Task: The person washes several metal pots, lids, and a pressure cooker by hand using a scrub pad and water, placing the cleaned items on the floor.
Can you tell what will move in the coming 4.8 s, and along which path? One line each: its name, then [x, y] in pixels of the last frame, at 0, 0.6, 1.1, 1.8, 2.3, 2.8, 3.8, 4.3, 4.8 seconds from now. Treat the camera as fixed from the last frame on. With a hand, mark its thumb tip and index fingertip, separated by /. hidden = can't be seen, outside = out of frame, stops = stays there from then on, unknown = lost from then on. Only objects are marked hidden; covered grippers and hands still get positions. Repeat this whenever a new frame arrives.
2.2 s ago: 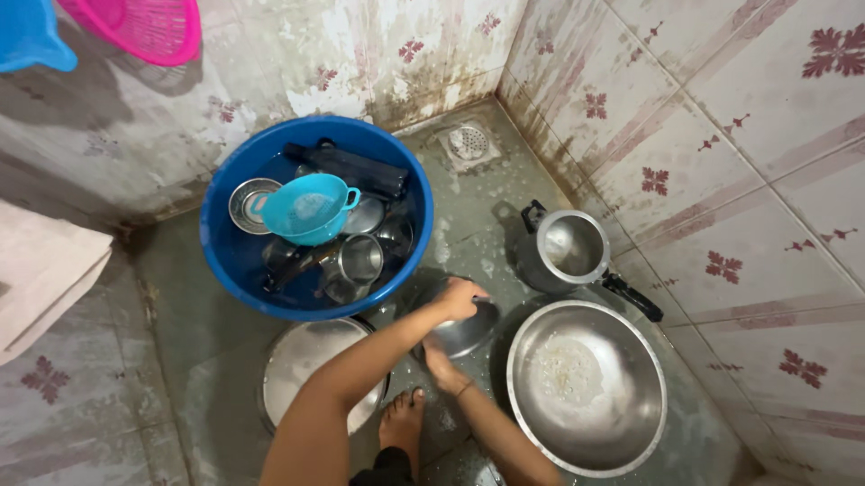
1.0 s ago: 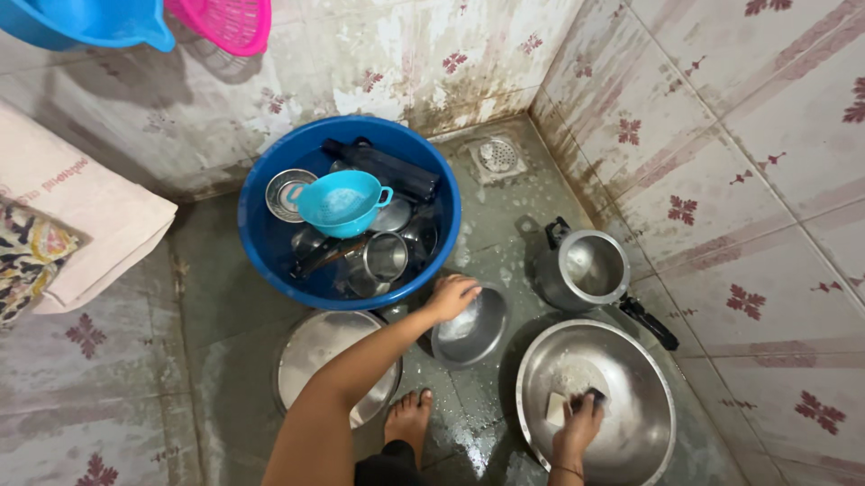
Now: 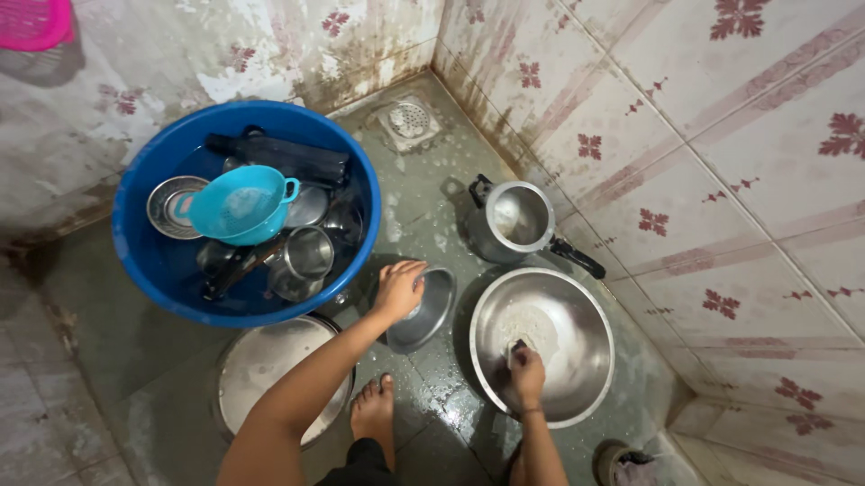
small aluminium pot: [416, 309] [425, 283] [404, 286] [411, 303] [411, 295] [413, 297] [426, 288] stops
dark scrub pad: [519, 350] [491, 331] [404, 296] [427, 272] [444, 273] [440, 268] [456, 327] [417, 315] hidden
white soap bar: [511, 356] [478, 327] hidden hidden hidden hidden [445, 314] [564, 335] [564, 335]
left hand: [421, 282]/[425, 265] [405, 251]/[409, 236] [331, 248]/[329, 243] [413, 277]/[431, 261] [438, 277]/[450, 266] [434, 277]/[447, 265] [442, 273]/[449, 261] [442, 272]/[450, 257] [429, 267]/[444, 252]
right hand: [517, 348]/[519, 344] [465, 321]/[478, 311] [407, 302]/[398, 281] [425, 303]/[412, 281] [423, 303]/[427, 282] [445, 284]/[438, 263] [466, 307]/[453, 300] [425, 307]/[426, 295] [404, 309]/[405, 289]

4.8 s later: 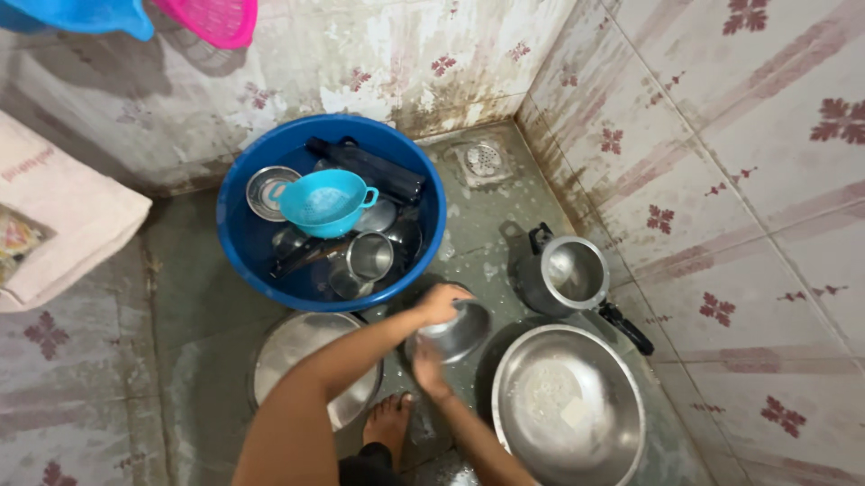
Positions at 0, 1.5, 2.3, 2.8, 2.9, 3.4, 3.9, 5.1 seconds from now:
small aluminium pot: [450, 325] [424, 347] [446, 329] [439, 329] [438, 328] [438, 331] [452, 333] [427, 353]
dark scrub pad: hidden [443, 332] [441, 312] [441, 300] [449, 315] [408, 332] [469, 312] hidden
left hand: [454, 309]/[471, 298] [456, 314]/[463, 310] [446, 300]/[459, 293] [433, 294]/[437, 285] [430, 292]/[434, 282] [435, 296]/[443, 287] [456, 305]/[468, 293] [479, 338]/[485, 330]
right hand: [420, 343]/[426, 323] [435, 361]/[435, 336] [431, 309]/[429, 301] [431, 304]/[431, 297] [442, 311]/[444, 310] [410, 333]/[407, 330] [454, 316]/[456, 304] [441, 361]/[446, 333]

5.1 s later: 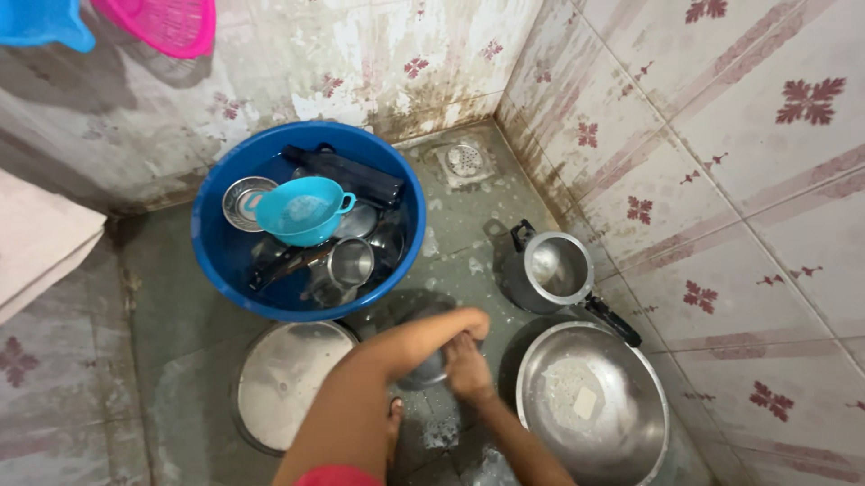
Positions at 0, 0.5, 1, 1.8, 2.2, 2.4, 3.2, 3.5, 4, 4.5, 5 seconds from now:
small aluminium pot: [428, 348] [439, 342] [438, 346] [453, 338] [444, 351] [445, 351] [448, 358] [450, 378] [444, 329] [457, 323] [479, 318]
dark scrub pad: hidden hidden hidden [444, 318] [467, 325] [478, 328] hidden hidden [490, 368] hidden hidden
left hand: [480, 331]/[486, 323] [467, 325]/[480, 320] [465, 336]/[480, 334] [464, 283]/[466, 297] [465, 323]/[468, 314] [444, 334]/[461, 317] [477, 394]/[470, 363] [499, 359]/[482, 344] [413, 285]/[424, 296] [431, 286]/[436, 303] [468, 306]/[458, 317]
right hand: [442, 356]/[446, 328] [421, 369]/[418, 357] [409, 378]/[410, 358] [447, 315]/[459, 296] [482, 303]/[475, 298] [493, 322]/[490, 317] [484, 345]/[468, 335] [463, 361]/[450, 350] [512, 364]/[500, 341] [501, 303]/[501, 281] [492, 291]/[513, 267]

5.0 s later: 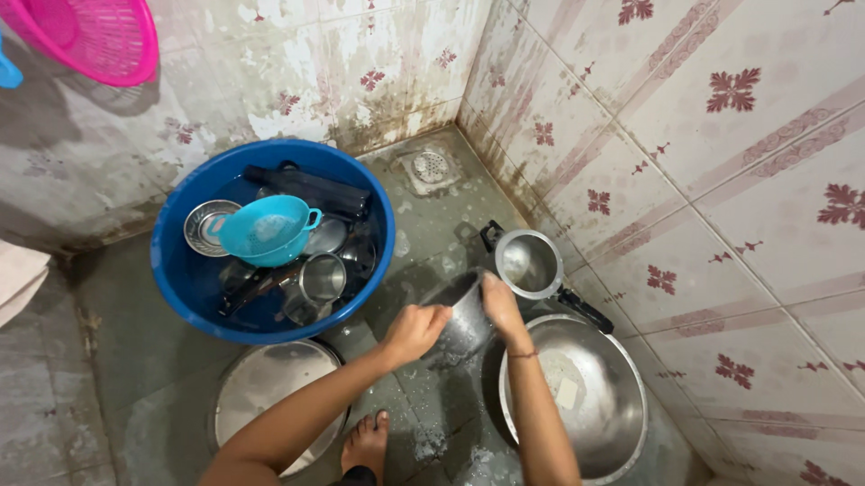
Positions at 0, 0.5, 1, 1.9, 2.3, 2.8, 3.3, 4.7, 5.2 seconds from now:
small aluminium pot: [457, 319] [476, 327] [464, 334] [464, 344] [450, 351] [451, 313] [459, 291] [465, 312] [555, 261]
white soap bar: [566, 393] [566, 393] [566, 393] [566, 393] [566, 393] [566, 393] [566, 393] [566, 393] [593, 428]
left hand: [445, 308]/[438, 320] [460, 348]/[448, 335] [459, 320]/[444, 330] [437, 301]/[436, 313] [429, 287]/[433, 305] [405, 270]/[419, 280] [413, 294]/[413, 291] [436, 322]/[448, 331] [426, 326]/[433, 337]
right hand: [467, 291]/[486, 266] [501, 283]/[488, 276] [488, 297]/[489, 289] [503, 332]/[492, 333] [484, 306]/[473, 308] [495, 312]/[480, 300] [494, 310]/[483, 306] [471, 309]/[465, 309] [518, 287]/[530, 277]

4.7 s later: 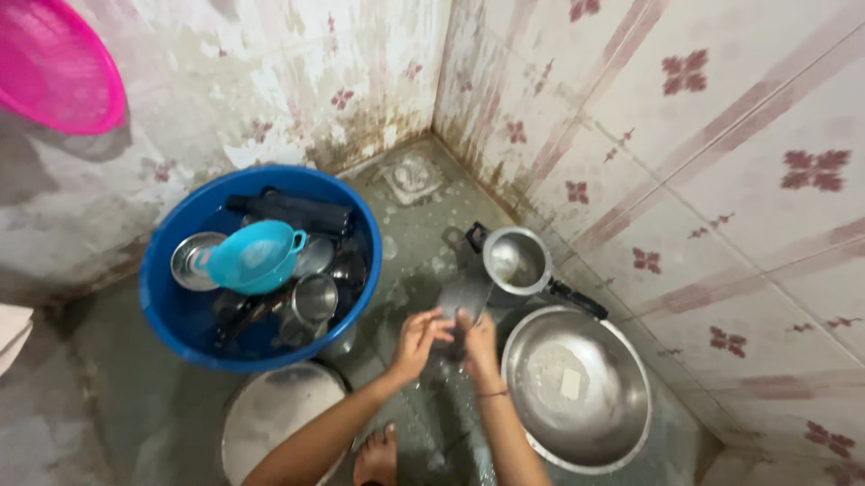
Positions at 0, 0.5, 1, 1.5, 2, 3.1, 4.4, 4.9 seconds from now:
small aluminium pot: [461, 313] [543, 252] [534, 253] stops
large steel bowl: [576, 389] [576, 389] [576, 389] [576, 389] [576, 389] [467, 402] [469, 394] [475, 405]
white soap bar: [570, 385] [601, 422] [627, 454] [650, 481] outside stops
left hand: [432, 326]/[446, 334] [423, 332]/[432, 342] [348, 293]/[353, 294] [347, 301]/[348, 319] [343, 313]/[344, 327] [418, 367]/[430, 337] [418, 357]/[425, 324] [422, 367]/[426, 342]
right hand: [466, 309]/[460, 310] [509, 282]/[520, 271] [555, 371]/[572, 365] [652, 473]/[665, 480] [563, 426]/[582, 413] [434, 355]/[440, 327] [426, 416]/[433, 382] [485, 307]/[484, 320]

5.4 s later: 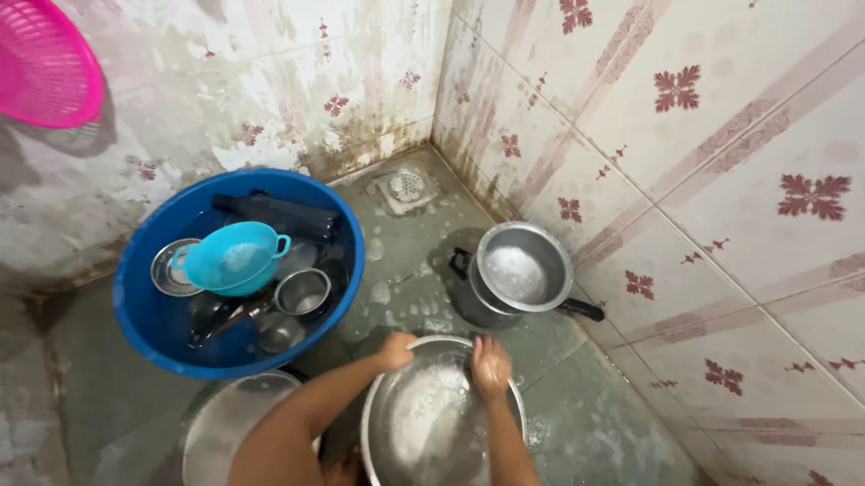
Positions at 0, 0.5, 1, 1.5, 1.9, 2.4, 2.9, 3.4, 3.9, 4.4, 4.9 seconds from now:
large steel bowl: [443, 416] [471, 421] [455, 422] [444, 415] [479, 429] [427, 421] [390, 444] [392, 432] [416, 447] [429, 459] [437, 465]
dark scrub pad: hidden hidden hidden [531, 417] [501, 406] [536, 432] hidden hidden hidden hidden hidden
left hand: [415, 351]/[423, 346] [417, 382]/[419, 369] [403, 380]/[420, 347] [388, 374]/[400, 335] outside [386, 403]/[373, 402] [351, 370]/[352, 386] [357, 367]/[353, 380] [387, 393]/[383, 411] [374, 418]/[369, 442] [406, 419]/[400, 442]
right hand: [473, 341]/[482, 343] [406, 389]/[416, 369] [504, 374]/[481, 351] [546, 405]/[531, 383] [517, 402]/[495, 382] [544, 434]/[523, 409] [390, 420]/[394, 388] [418, 400]/[428, 371] [430, 422]/[443, 381] [509, 406]/[512, 377] [489, 416]/[490, 383]

